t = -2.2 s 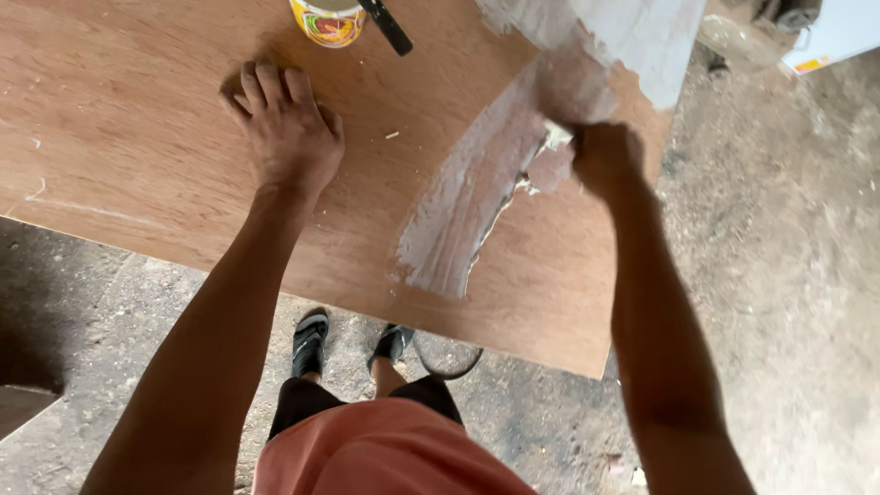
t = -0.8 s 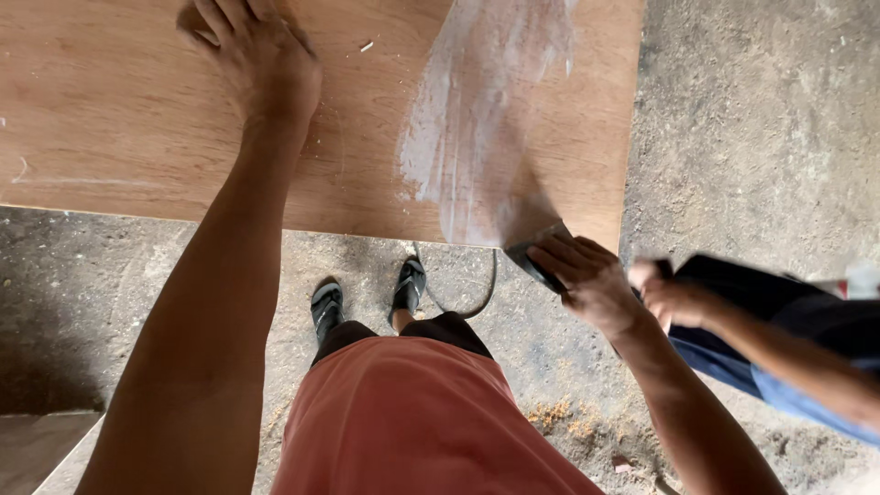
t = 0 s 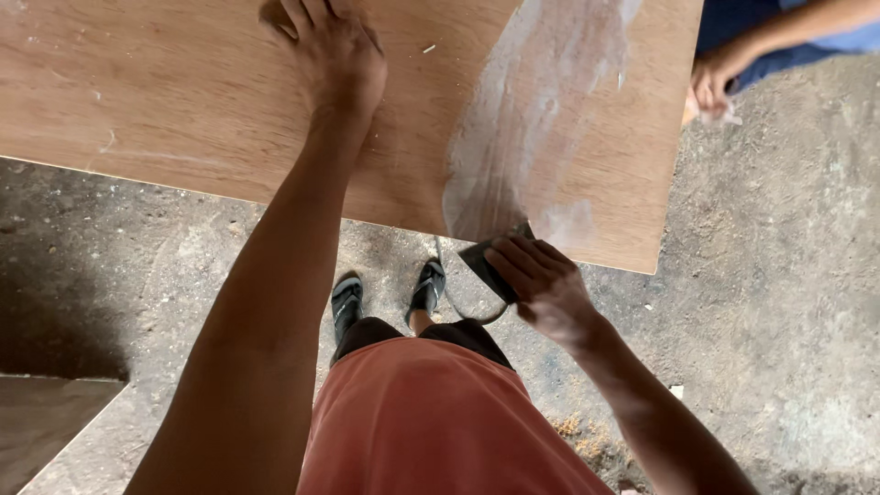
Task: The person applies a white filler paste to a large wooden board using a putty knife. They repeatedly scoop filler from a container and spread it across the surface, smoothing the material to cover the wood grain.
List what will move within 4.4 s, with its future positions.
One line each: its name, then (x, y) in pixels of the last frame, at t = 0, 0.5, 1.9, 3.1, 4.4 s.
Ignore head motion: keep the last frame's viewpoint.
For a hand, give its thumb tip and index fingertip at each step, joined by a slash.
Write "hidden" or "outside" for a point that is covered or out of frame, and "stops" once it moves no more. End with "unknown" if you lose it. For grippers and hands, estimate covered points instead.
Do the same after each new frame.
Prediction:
wide black putty scraper: (496, 261) (486, 223) (719, 90) outside outside
left hand: (360, 22)/outside (361, 25)/outside (468, 32)/(439, 15) (465, 32)/(435, 3) (466, 35)/(432, 9)
right hand: (502, 267)/(488, 253) (508, 236)/(481, 224) (734, 91)/(727, 69) outside outside

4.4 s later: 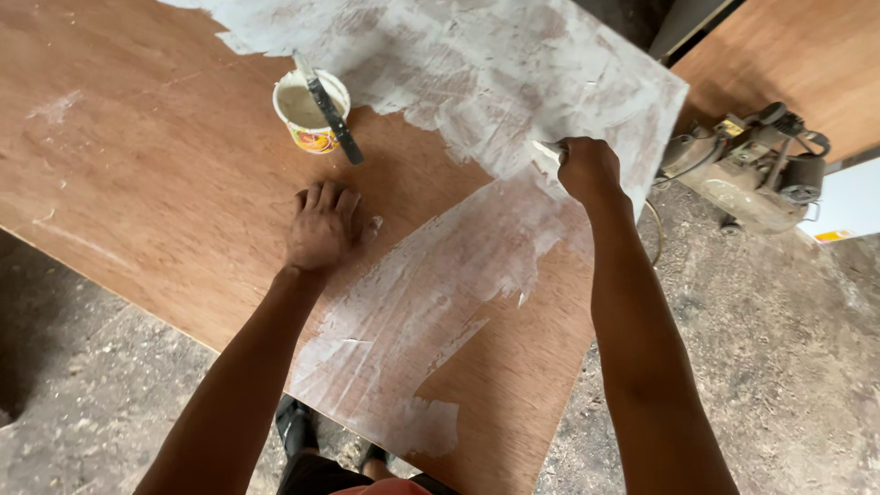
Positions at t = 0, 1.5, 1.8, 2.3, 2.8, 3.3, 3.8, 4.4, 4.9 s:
wide black putty scraper: (553, 153) (470, 449) (420, 446) (519, 445) (458, 443) (464, 386) outside (469, 466) (476, 494)
left hand: (376, 223)/(355, 197) (366, 228)/(358, 199) (270, 325)/(280, 289) (212, 357)/(193, 324) (311, 303)/(282, 251) (304, 313)/(277, 261) (303, 313)/(278, 261) (305, 314)/(278, 265) (306, 322)/(276, 268)
right hand: (564, 160)/(555, 153) (478, 454)/(473, 445) (425, 457)/(411, 437) (531, 456)/(529, 437) (460, 468)/(446, 454) (464, 382)/(454, 362) outside (479, 462)/(455, 454) outside/(464, 485)

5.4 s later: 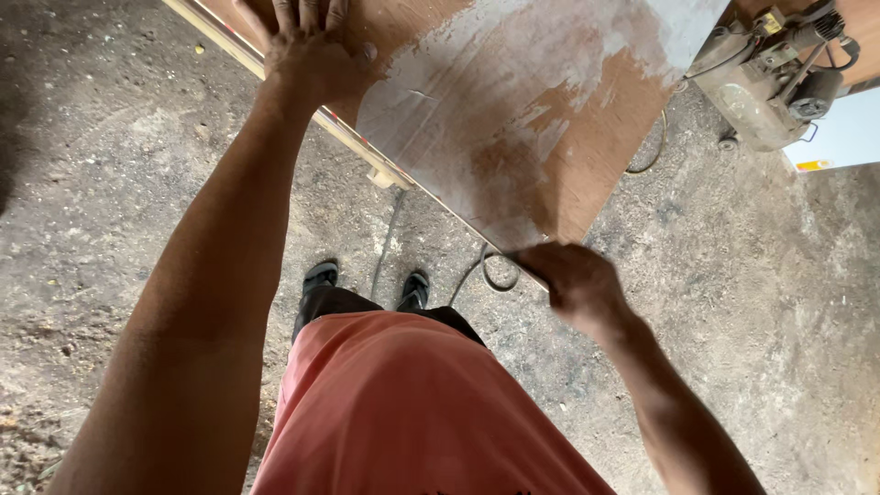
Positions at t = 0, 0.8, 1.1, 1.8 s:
wide black putty scraper: (529, 261) (464, 225) (419, 70) (550, 281)
left hand: (369, 43)/outside (366, 34)/outside (353, 17)/outside (365, 33)/outside
right hand: (541, 253)/(514, 255) (483, 228)/(457, 215) (452, 91)/(422, 76) (561, 277)/(541, 272)

